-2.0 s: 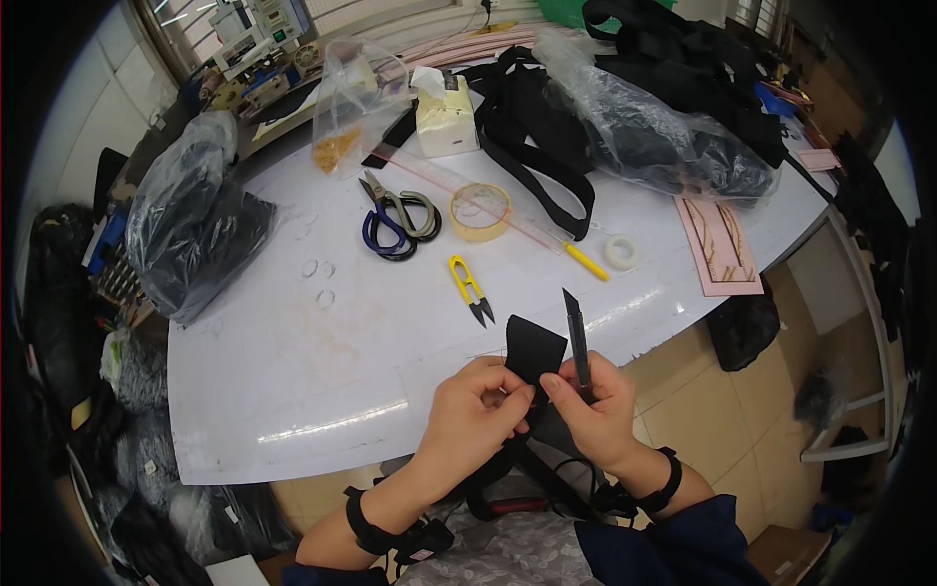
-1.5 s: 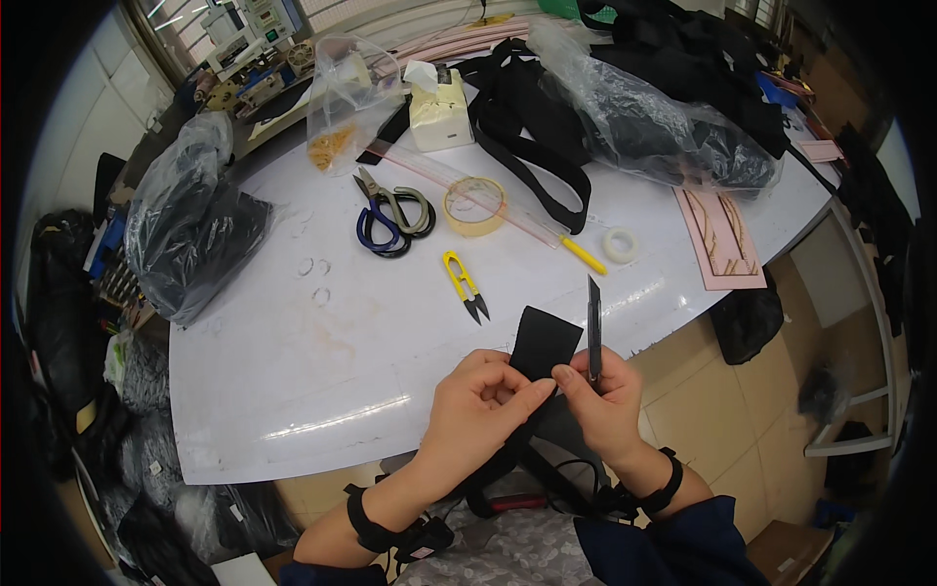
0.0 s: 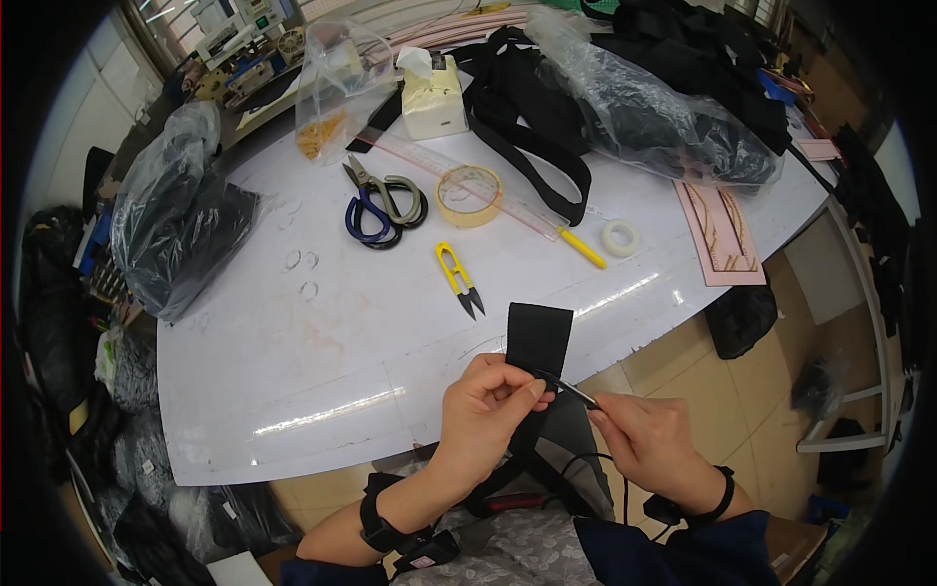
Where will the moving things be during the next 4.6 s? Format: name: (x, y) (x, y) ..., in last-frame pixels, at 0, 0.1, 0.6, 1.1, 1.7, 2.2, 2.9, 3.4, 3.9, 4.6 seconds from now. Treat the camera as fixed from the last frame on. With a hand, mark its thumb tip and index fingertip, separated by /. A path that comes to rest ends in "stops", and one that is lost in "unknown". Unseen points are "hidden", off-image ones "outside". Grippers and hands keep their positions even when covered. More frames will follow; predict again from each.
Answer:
long black fabric strip: (533, 410) (533, 410) (533, 421) (522, 406) (518, 395) (531, 386) (534, 382) (415, 436) hidden (360, 371)
slim metal utility knife: (581, 397) (581, 397) (642, 382) (529, 323) (616, 334) (577, 397) (576, 399) (407, 343) (471, 328) (533, 312)
left hand: (538, 382)/(542, 385) (538, 383)/(541, 384) (544, 391)/(545, 390) (509, 404)/(506, 408) (509, 386)/(517, 392) (527, 385)/(535, 390) (526, 383)/(531, 389) (398, 453)/(400, 463) unknown
right hand: (595, 416)/(599, 406) (595, 417)/(601, 407) (628, 409)/(630, 383) (518, 368)/(512, 373) (606, 361)/(595, 369) (586, 415)/(606, 424) (589, 415)/(615, 425) (416, 410)/(421, 390) unknown

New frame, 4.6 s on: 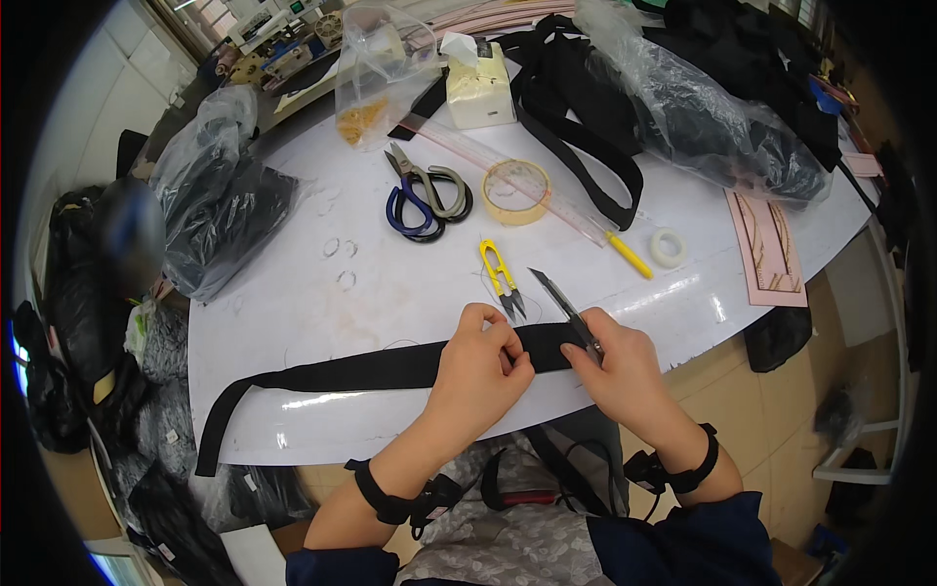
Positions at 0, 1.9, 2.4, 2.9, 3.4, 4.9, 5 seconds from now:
long black fabric strip: (392, 368) (390, 384) (387, 389) stops
slim metal utility knife: (574, 318) (587, 415) (575, 434) stops
left hand: (522, 358)/(514, 355) (525, 374)/(506, 373) (510, 376)/(504, 376) (506, 374)/(499, 379) stops
right hand: (567, 349)/(581, 333) (556, 392)/(564, 375) (550, 403)/(550, 391) stops

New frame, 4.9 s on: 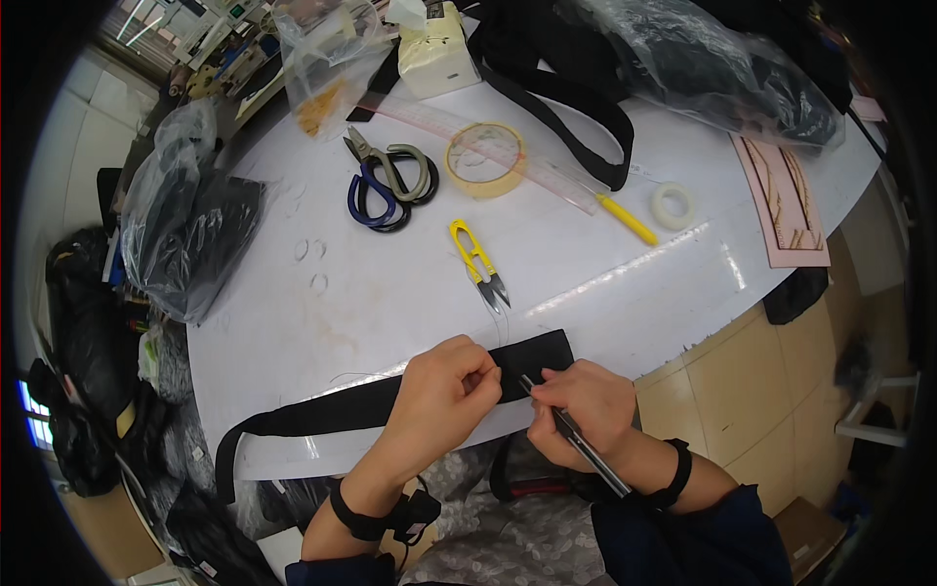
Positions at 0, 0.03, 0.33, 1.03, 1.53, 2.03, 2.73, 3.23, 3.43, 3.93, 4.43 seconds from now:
slim metal utility knife: (574, 437) (574, 437) (573, 441) (580, 420) (570, 422) (560, 437) (548, 434) (547, 436) (545, 435) (552, 416) (557, 425)
left hand: (494, 376)/(487, 379) (494, 376)/(487, 379) (493, 375)/(486, 381) (502, 368)/(485, 376) (494, 382)/(485, 388) (496, 391)/(489, 397) (500, 393)/(490, 396) (502, 395)/(490, 396) (503, 395)/(491, 397) (506, 377)/(489, 385) (502, 370)/(483, 375)
right hand: (545, 401)/(544, 392) (544, 401)/(542, 392) (540, 406)/(545, 399) (550, 390)/(552, 375) (554, 410)/(558, 385) (539, 435)/(545, 413) (530, 425)/(530, 408) (533, 423)/(531, 412) (533, 421)/(528, 413) (530, 409)/(538, 389) (550, 421)/(546, 392)

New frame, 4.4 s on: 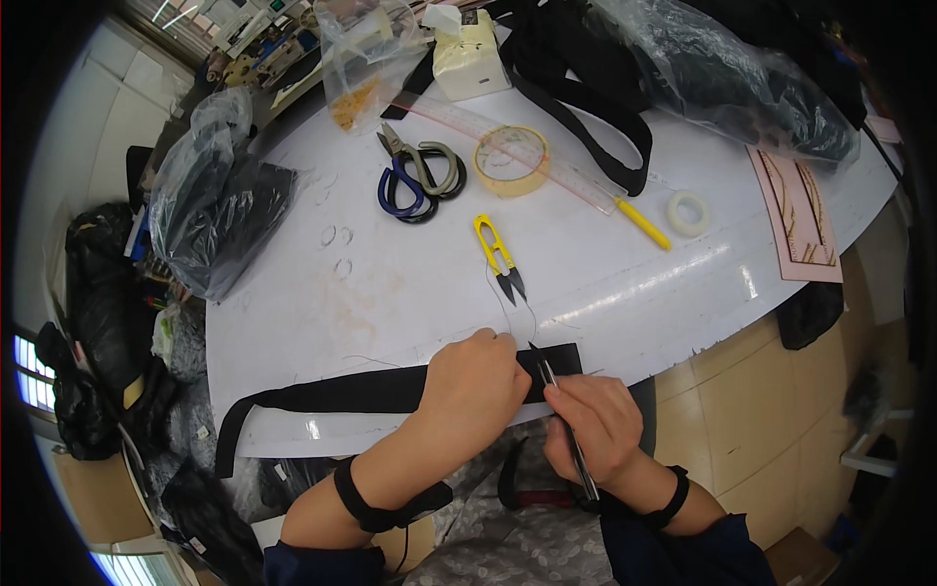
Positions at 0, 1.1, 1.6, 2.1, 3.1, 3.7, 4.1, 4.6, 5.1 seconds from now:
long black fabric strip: (381, 390) (371, 377) (362, 383) (358, 315) (344, 309) (344, 308) (343, 309) (352, 326) (359, 338)
slim metal utility knife: (564, 419) (577, 434) (568, 464) (617, 398) (642, 394) (619, 357) (606, 388) (586, 395) (583, 395)
left hand: (515, 363)/(496, 367) (494, 398)/(493, 358) (487, 391)/(483, 388) (491, 418)/(490, 406) (500, 405)/(494, 398) (498, 402)/(493, 395) (504, 409)/(498, 401) (502, 405)/(502, 392) (505, 407)/(508, 393)
right hand: (557, 415)/(555, 384) (566, 433)/(561, 407) (559, 455)/(552, 437) (600, 414)/(594, 382) (677, 386)/(635, 376) (640, 421)/(602, 332) (633, 386)/(602, 344) (597, 409)/(579, 368) (598, 403)/(587, 372)

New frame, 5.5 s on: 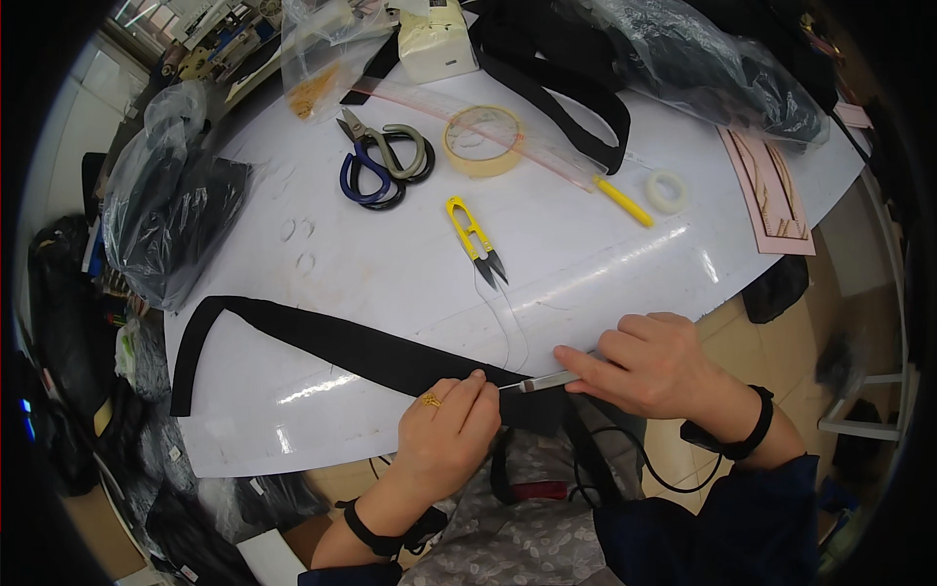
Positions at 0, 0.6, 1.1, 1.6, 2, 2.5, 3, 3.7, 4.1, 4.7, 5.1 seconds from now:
slim metal utility knife: (570, 377) (569, 375) (570, 374) (568, 376) (569, 371) (576, 361) (569, 369) (576, 353) (572, 363) (575, 358) (591, 344)
right hand: (582, 386)/(575, 353) (582, 388)/(581, 354) (579, 386)/(572, 351) (578, 389)/(574, 355) (579, 384)/(582, 349) (588, 375)/(591, 337) (579, 379)/(588, 350) (588, 367)/(596, 335) (582, 373)/(595, 344) (588, 369)/(591, 333) (613, 346)/(610, 315)

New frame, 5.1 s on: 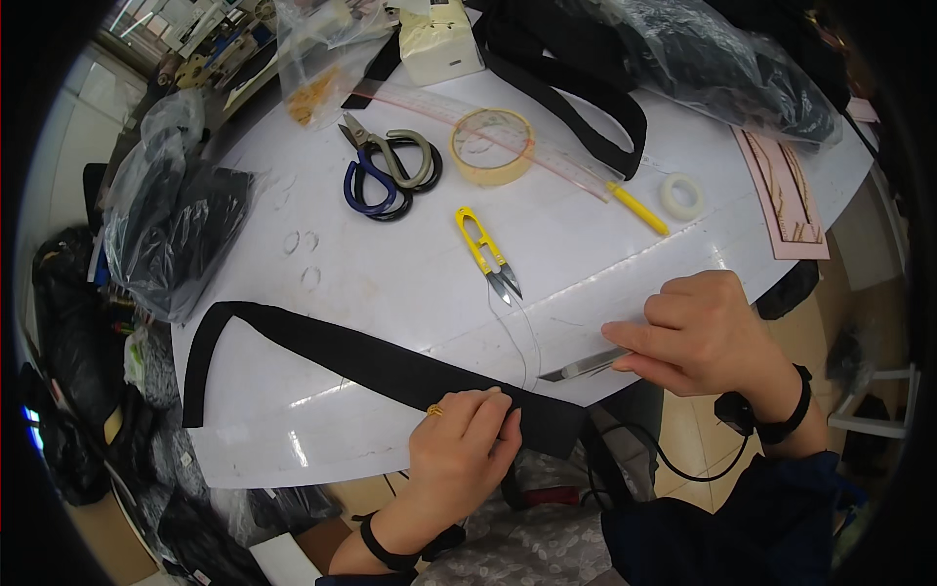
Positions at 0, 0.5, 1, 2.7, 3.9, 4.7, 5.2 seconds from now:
long black fabric strip: (348, 352) (349, 352) (348, 370) (346, 368) (339, 366) (359, 377) (407, 398)
slim metal utility knife: (606, 359) (589, 430) (577, 422) (580, 350) (608, 416) (605, 371) (691, 288)
left hand: (505, 413)/(509, 404) (506, 411)/(510, 399) (505, 402)/(505, 394) (498, 400)/(500, 391) (505, 400)/(500, 394) (496, 379)/(485, 387) (569, 360)/(556, 371)
right hand: (628, 360)/(626, 330) (592, 446)/(556, 415) (582, 432)/(565, 402) (598, 354)/(613, 329) (589, 435)/(617, 429) (591, 377)/(601, 384) (678, 320)/(671, 324)

